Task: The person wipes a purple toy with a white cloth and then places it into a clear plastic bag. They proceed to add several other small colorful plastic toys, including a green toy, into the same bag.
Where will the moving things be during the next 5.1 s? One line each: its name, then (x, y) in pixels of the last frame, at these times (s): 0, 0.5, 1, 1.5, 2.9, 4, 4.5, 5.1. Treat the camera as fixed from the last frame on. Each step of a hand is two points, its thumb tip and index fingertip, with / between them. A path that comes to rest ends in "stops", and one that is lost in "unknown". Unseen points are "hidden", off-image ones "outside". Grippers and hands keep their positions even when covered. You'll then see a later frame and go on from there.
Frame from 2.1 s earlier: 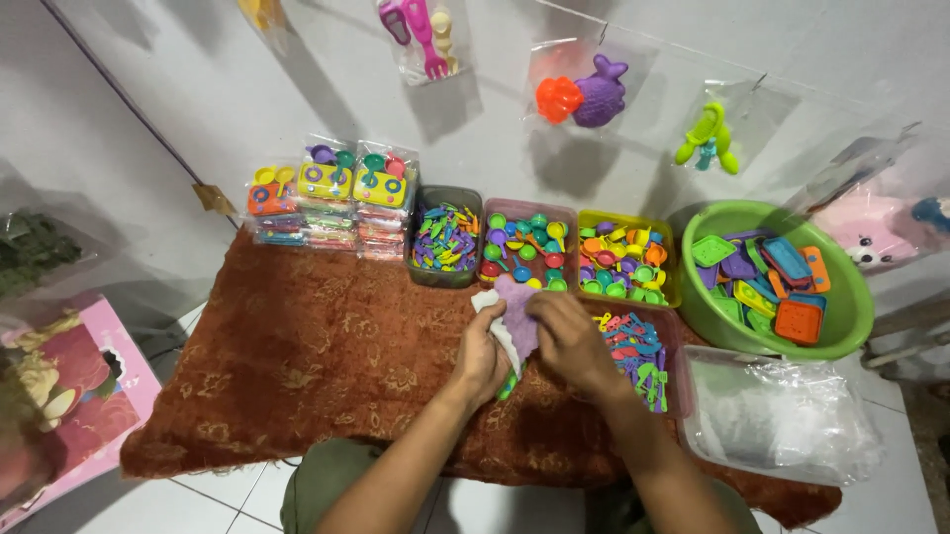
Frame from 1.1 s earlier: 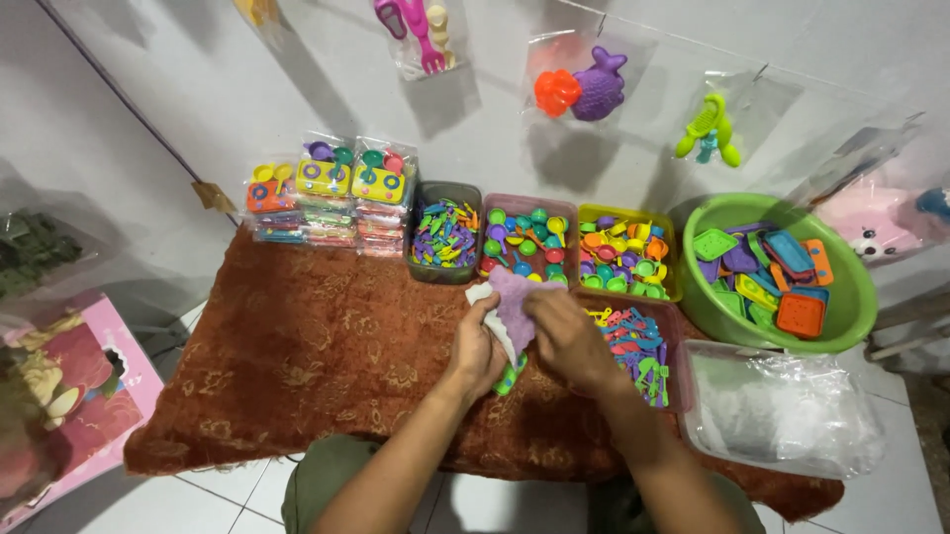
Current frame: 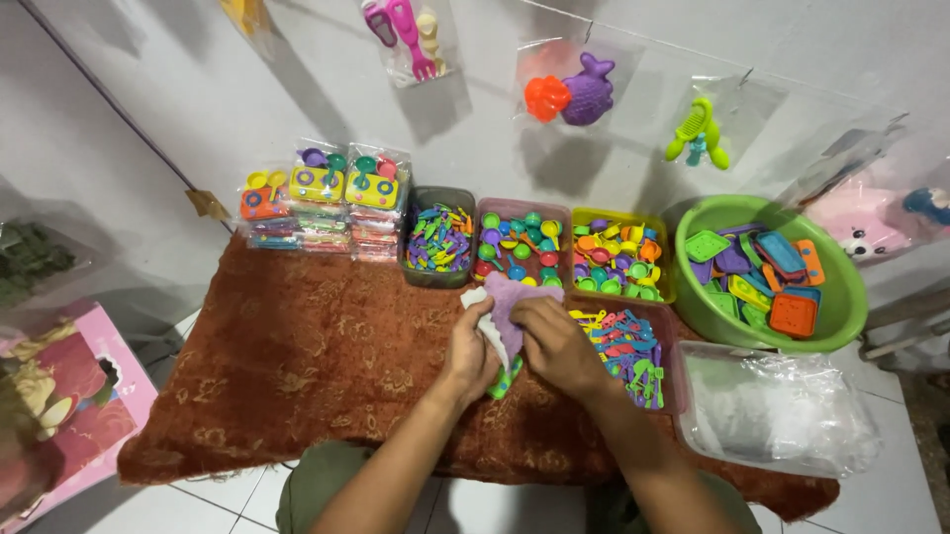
purple and white cloth: (505, 311) (505, 312) (494, 310) (467, 301) (463, 294) (509, 313) (519, 331) (517, 437)
yellow toy utensil set: (589, 319) (589, 319) (589, 319) (589, 319) (579, 333) (596, 287) (542, 315) (548, 527)
left hand: (489, 298)/(505, 297) (492, 295)/(504, 296) (477, 291)/(483, 295) (463, 295)/(462, 295) (465, 324)/(464, 320) (504, 324)/(500, 317) (510, 298)/(518, 309) (531, 446)/(519, 438)
right hand: (526, 323)/(508, 320) (536, 312)/(523, 305) (538, 311)/(533, 302) (522, 338)/(515, 322) (591, 358)/(594, 338) (616, 285)/(622, 284) (552, 317)/(569, 293) (548, 442)/(569, 412)

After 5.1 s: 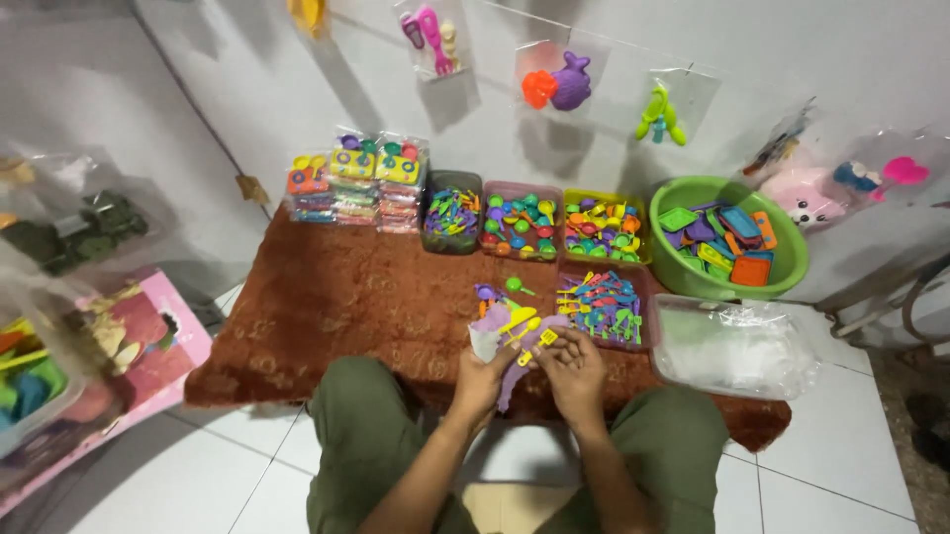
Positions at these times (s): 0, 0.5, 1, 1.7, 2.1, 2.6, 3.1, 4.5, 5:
purple and white cloth: (512, 344) (539, 438) (515, 446) (523, 460) (516, 460) (513, 457) (512, 449) (515, 425) (517, 427)
yellow toy utensil set: (527, 332) (535, 431) (519, 451) (525, 483) (522, 483) (526, 484) (521, 474) (522, 456) (532, 455)
left hand: (522, 343)/(513, 339) (513, 450)/(521, 431) (514, 455)/(516, 453) (511, 449)/(520, 437) (506, 445)/(513, 437) (506, 439)/(503, 429) (505, 451)/(510, 438) (501, 432)/(512, 433) (507, 453)/(507, 434)
right hand: (536, 352)/(552, 331) (551, 423)/(536, 406) (542, 438)/(535, 423) (531, 443)/(532, 436) (528, 439)/(524, 438) (532, 455)/(527, 450) (525, 449)/(526, 432) (526, 445)/(522, 431) (538, 438)/(542, 415)

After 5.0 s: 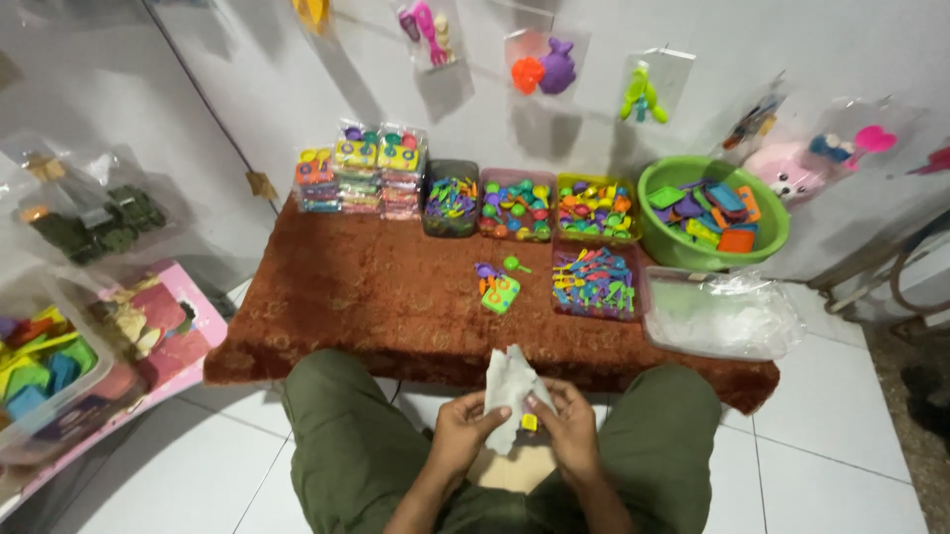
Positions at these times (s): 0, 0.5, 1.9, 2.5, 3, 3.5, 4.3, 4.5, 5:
purple and white cloth: (514, 395) (510, 397) (514, 404) (519, 420) (515, 423) (504, 419) (515, 440) (515, 438) (509, 430)
yellow toy utensil set: (528, 421) (525, 401) (525, 410) (538, 418) (528, 427) (516, 427) (532, 458) (530, 450) (520, 450)
left hand: (503, 416)/(504, 400) (498, 407)/(490, 400) (501, 407)/(508, 404) (509, 408)/(505, 422) (503, 414)/(505, 424) (490, 401)/(493, 391) (513, 420)/(508, 417) (507, 420)/(511, 412) (508, 411)/(500, 407)
right hand: (534, 405)/(538, 384) (558, 406)/(549, 402) (539, 423)/(541, 400) (545, 411)/(532, 400) (537, 419)/(525, 405) (537, 417)/(527, 417) (534, 415)/(529, 409) (537, 412)/(527, 407) (529, 417)/(524, 403)

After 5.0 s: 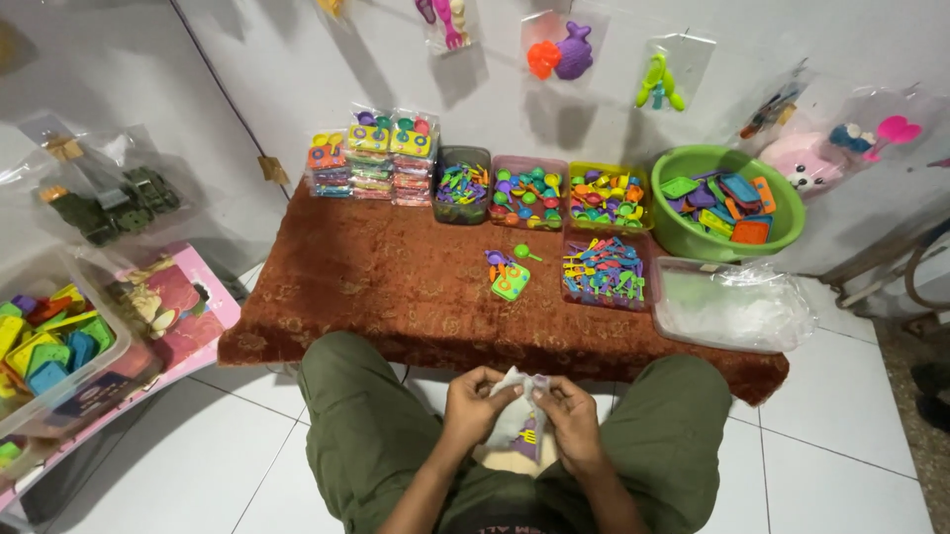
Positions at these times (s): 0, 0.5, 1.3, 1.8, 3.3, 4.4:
purple and white cloth: (518, 411) (531, 407) (524, 413) (525, 406) (519, 387) (524, 403)
yellow toy utensil set: (528, 430) (543, 415) (534, 421) (529, 376) (529, 364) (534, 399)
left hand: (517, 393)/(510, 388) (527, 404)/(523, 386) (524, 397)/(512, 392) (521, 393)/(515, 397) (503, 379)/(508, 375) (516, 387)/(511, 384)
right hand: (538, 398)/(533, 385) (549, 378)/(547, 374) (533, 390)/(533, 393) (541, 391)/(533, 388) (538, 398)/(536, 382) (542, 410)/(540, 376)

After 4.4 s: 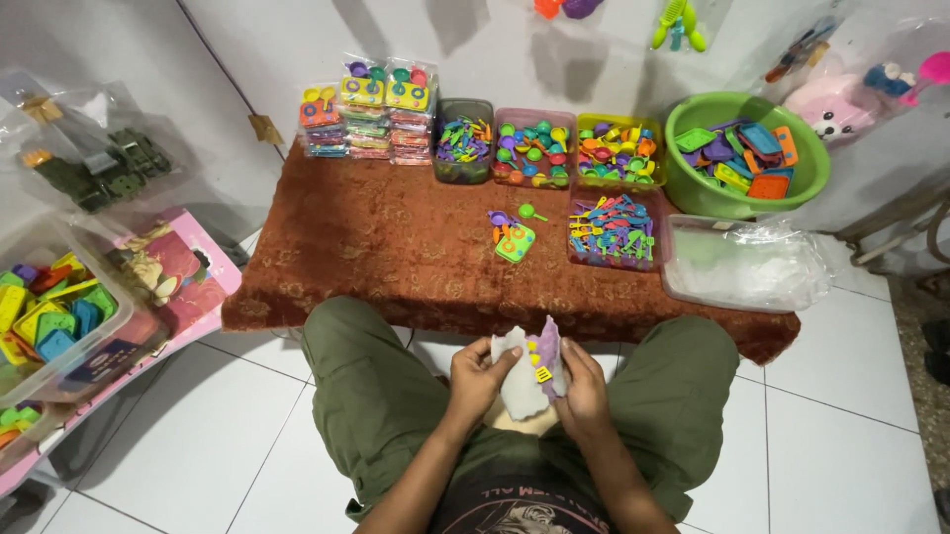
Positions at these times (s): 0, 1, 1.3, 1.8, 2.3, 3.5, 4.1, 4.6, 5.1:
purple and white cloth: (528, 368) (523, 376) (529, 377) (530, 382) (534, 379) (517, 352) (472, 331) (477, 337) (461, 268)
yellow toy utensil set: (539, 363) (548, 387) (549, 389) (546, 386) (553, 369) (529, 334) (531, 258) (510, 222) (536, 208)
left hand: (521, 352)/(516, 349) (524, 349)/(521, 356) (530, 357)/(520, 357) (529, 365)/(522, 353) (524, 368)/(516, 354) (520, 356)/(513, 336) (453, 333)/(462, 334) (459, 333)/(472, 329) (436, 267)/(441, 274)
right hand: (547, 375)/(546, 341) (537, 360)/(541, 345) (543, 356)/(548, 344) (543, 353)/(551, 339) (553, 344)/(567, 323) (529, 343)/(531, 333) (543, 265)/(545, 259) (527, 230)/(525, 225) (692, 269)/(706, 262)

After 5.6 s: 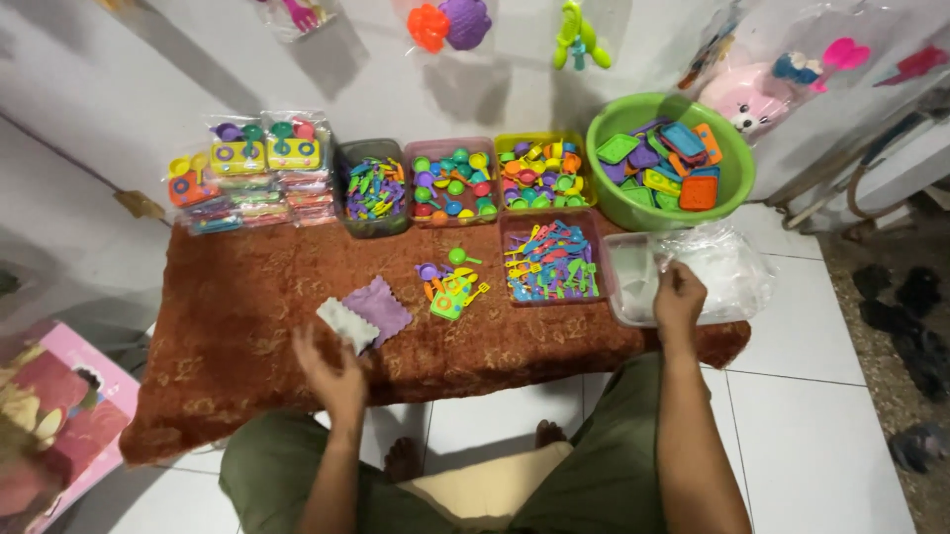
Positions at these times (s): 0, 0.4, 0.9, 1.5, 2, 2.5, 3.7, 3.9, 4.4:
green toy stove: (451, 298) (451, 298) (446, 299) (460, 289) (468, 251) (465, 267) (481, 240) (481, 237) (465, 235)
clear plastic bag: (671, 274) (493, 307) (363, 268) (405, 263) (444, 287) (438, 243) (464, 301) stops
left hand: (352, 342)/(311, 323) (441, 309)/(432, 267) (363, 259)/(373, 249) (407, 253)/(411, 240) (446, 274)/(453, 263) (439, 268)/(440, 235) (463, 286)/(464, 272) (467, 288)/(468, 274) (463, 281)/(463, 270)
right hand: (668, 271)/(661, 266) (500, 286)/(488, 283) (447, 310)/(443, 304) (449, 287)/(448, 269) (473, 245)/(469, 225) (442, 253)/(448, 254) (483, 221)/(477, 209) (488, 221)/(489, 212) (481, 232)/(491, 228)

